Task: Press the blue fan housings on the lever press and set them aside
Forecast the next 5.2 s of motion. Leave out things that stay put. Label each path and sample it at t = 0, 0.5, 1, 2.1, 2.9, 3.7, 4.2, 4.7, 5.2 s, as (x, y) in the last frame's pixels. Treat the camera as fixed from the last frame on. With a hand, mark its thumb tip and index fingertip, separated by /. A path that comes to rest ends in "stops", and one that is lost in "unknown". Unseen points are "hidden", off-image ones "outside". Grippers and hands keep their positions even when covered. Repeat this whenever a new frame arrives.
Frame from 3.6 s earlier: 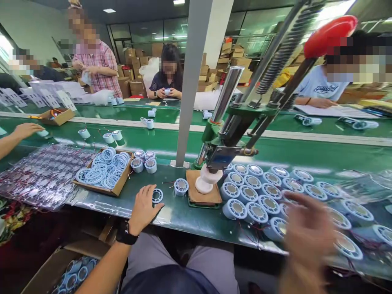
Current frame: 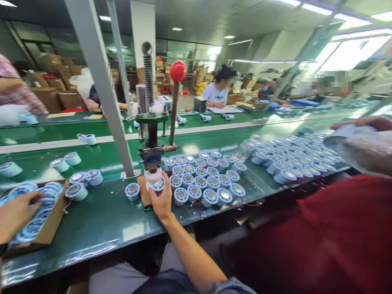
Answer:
blue fan housing: (157, 185) (263, 185) hidden hidden hidden hidden hidden hidden hidden
blue fan housing: (132, 192) (132, 192) (132, 192) (134, 225) (131, 226) (133, 224) (133, 224) (134, 226) (130, 217)
blue plastic ring: (157, 184) (262, 183) hidden hidden hidden hidden hidden hidden hidden
blue plastic ring: hidden (104, 225) (114, 225) (133, 223) (131, 223) (133, 221) (132, 221) (133, 223) (130, 214)
left hand: (43, 198)/(43, 200) (95, 217)/(101, 213) (113, 232)/(116, 211) (129, 231)/(132, 204) (131, 231)/(126, 208) (133, 228)/(131, 210) (133, 229)/(129, 213) (133, 230)/(130, 213) (135, 218)/(131, 204)
right hand: (152, 187)/(162, 174) (253, 172)/(260, 167) unknown

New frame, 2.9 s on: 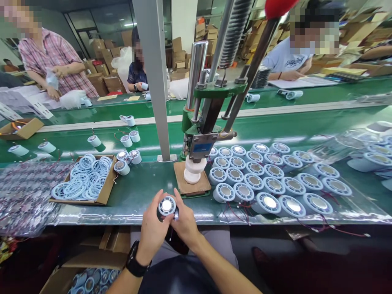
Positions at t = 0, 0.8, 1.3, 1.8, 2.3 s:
blue fan housing: (167, 208) (168, 207) (168, 206) (169, 208) (165, 199)
blue plastic ring: (167, 206) (168, 204) (168, 204) (168, 206) (166, 197)
left hand: (167, 214)/(162, 191) (169, 211)/(167, 193) (169, 212)/(164, 196) (169, 213)/(165, 196) (171, 202)/(166, 187)
right hand: (167, 211)/(174, 188) (173, 214)/(168, 194) (173, 214)/(171, 193) (175, 215)/(169, 194) (187, 200)/(180, 176)

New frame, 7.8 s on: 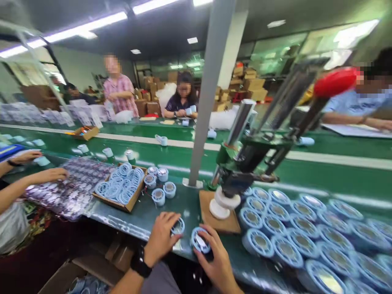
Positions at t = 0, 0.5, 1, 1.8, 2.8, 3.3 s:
blue fan housing: (200, 240) (197, 239) (190, 237) (208, 204) (220, 207) (219, 211)
blue plastic ring: (178, 226) (177, 223) (192, 233) (210, 202) hidden hidden
left hand: (179, 239)/(182, 219) (179, 232)/(179, 211) (189, 242)/(193, 216) (213, 212)/(212, 196) (224, 224)/(214, 190) (171, 196)/(175, 182)
right hand: (199, 249)/(197, 237) (197, 246)/(198, 228) (196, 246)/(195, 223) outside/(324, 68) unknown

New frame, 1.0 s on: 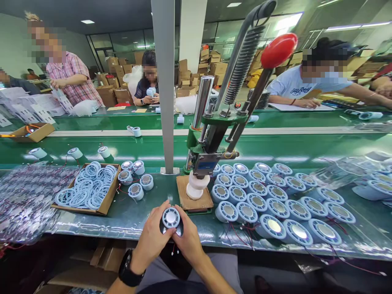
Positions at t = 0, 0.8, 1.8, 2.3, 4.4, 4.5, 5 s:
blue fan housing: (171, 220) (184, 187) (194, 187) (194, 190) hidden hidden hidden
blue fan housing: (146, 182) (146, 182) (146, 182) (146, 182) (146, 182) (146, 182) (171, 220)
blue plastic ring: (171, 217) (184, 185) hidden hidden hidden hidden hidden
left hand: (169, 227)/(171, 202) (188, 194)/(186, 179) (198, 202)/(188, 173) (149, 187)/(150, 173) (148, 219)/(150, 203) (149, 216)/(148, 200) (150, 222)/(149, 203)
right hand: (177, 228)/(174, 207) (329, 2)/(269, 34) unknown

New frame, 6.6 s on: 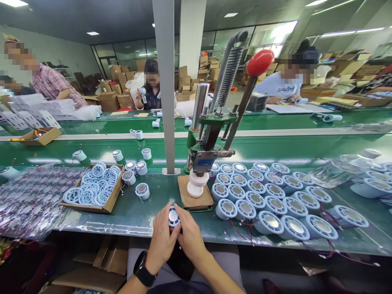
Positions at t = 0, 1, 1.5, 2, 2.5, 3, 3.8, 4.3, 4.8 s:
blue fan housing: (174, 217) (195, 183) (196, 185) (193, 188) (198, 186) (197, 187) (240, 240) hidden hidden
blue fan housing: (146, 154) (146, 154) (146, 154) (146, 154) (146, 154) (162, 155) (157, 172) (150, 178) (150, 180)
blue plastic ring: (174, 216) hidden hidden hidden hidden hidden (246, 242) hidden hidden
left hand: (176, 221)/(171, 204) (206, 192)/(202, 178) (209, 199)/(188, 171) (196, 196)/(192, 174) (148, 176)/(151, 167) (168, 158)/(166, 153) (158, 172)/(159, 168) (153, 189)/(158, 179) (98, 188)/(100, 187)
right hand: (178, 223)/(173, 205) (261, 37)/(231, 61) unknown

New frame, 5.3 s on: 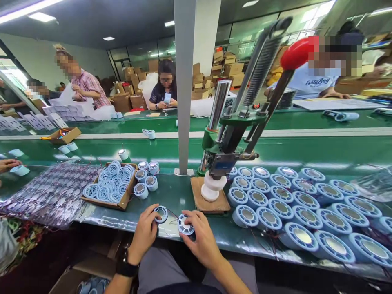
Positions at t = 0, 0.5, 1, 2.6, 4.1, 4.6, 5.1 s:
blue fan housing: (186, 225) (183, 224) (182, 219) (210, 191) outside hidden hidden
blue fan housing: (151, 183) (151, 183) (151, 183) (151, 183) (151, 183) (151, 183) (185, 223)
blue plastic ring: (160, 214) (171, 214) (183, 216) hidden outside hidden hidden
blue plastic ring: hidden hidden hidden hidden (140, 199) (165, 214) (176, 218)
left hand: (151, 225)/(160, 222) (171, 220)/(167, 202) (181, 223)/(181, 202) (157, 184)/(154, 182) (138, 194)/(140, 192) (163, 219)/(165, 204) (174, 224)/(173, 200)
right hand: (185, 230)/(182, 223) (183, 227)/(178, 212) (184, 226)/(185, 200) unknown

